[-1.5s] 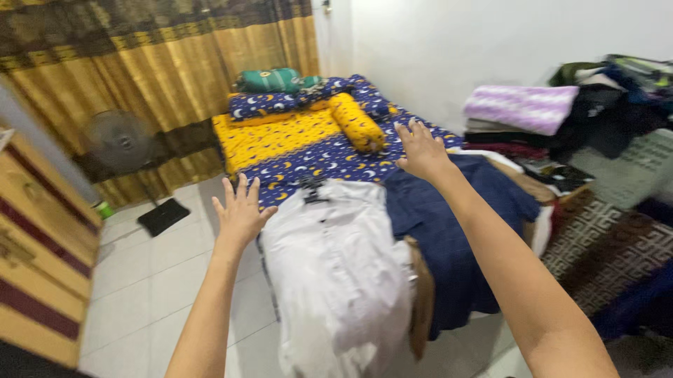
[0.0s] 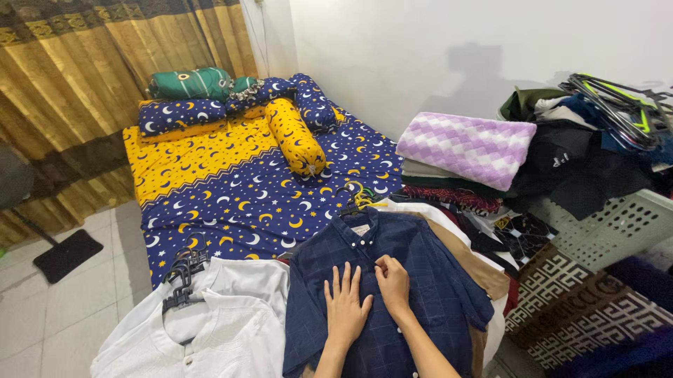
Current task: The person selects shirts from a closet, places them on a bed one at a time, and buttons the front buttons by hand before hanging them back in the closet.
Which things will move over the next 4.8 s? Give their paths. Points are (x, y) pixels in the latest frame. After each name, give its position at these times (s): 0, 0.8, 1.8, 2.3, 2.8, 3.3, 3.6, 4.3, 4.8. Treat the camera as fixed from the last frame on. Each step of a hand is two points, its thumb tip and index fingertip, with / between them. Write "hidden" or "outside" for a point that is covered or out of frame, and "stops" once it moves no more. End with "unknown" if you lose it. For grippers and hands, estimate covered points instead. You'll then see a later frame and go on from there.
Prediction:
navy blue short-sleeved button shirt: (381, 310) (376, 292) (372, 294) (373, 296) (367, 309) (369, 308) (369, 305) (378, 324) (380, 321)
left hand: (372, 297)/(357, 267) (372, 255)/(371, 255) (369, 259)/(367, 258) (366, 273)/(368, 266) (382, 293)/(379, 288) (376, 291)/(376, 287) (375, 294)/(375, 290) (375, 325)/(378, 321) (402, 342)/(396, 338)
right hand: (377, 266)/(378, 264) (374, 252)/(375, 253) (370, 254)/(372, 258) (378, 280)/(385, 279) (378, 286)/(380, 294) (376, 286)/(379, 289) (374, 287)/(377, 289) (393, 339)/(405, 334) (399, 328)/(399, 331)

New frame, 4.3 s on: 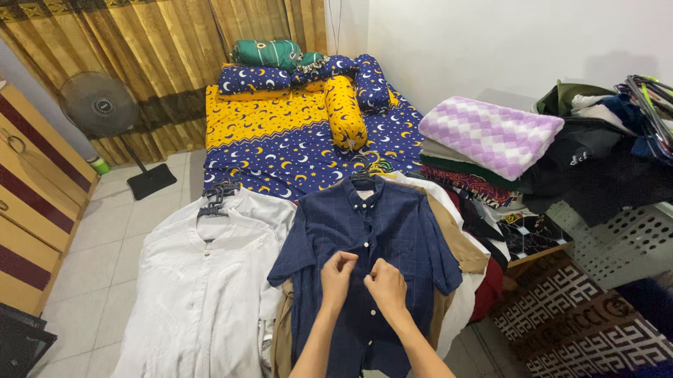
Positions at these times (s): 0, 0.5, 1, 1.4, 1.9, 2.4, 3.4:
navy blue short-sleeved button shirt: (366, 273) (367, 272) (369, 270) (369, 270) (362, 283) (358, 287) (360, 282)
left hand: (352, 259)/(355, 257) (369, 275)/(365, 272) (367, 271)/(366, 269) (363, 269)/(364, 267) (351, 296)/(351, 294) (362, 324)/(363, 311) (359, 306)/(359, 303)
right hand: (365, 275)/(376, 274) (374, 270)/(374, 273) (374, 266)/(373, 270) (377, 264)/(376, 267) (364, 312)/(375, 317) (368, 315)/(372, 317) (364, 299)/(367, 303)

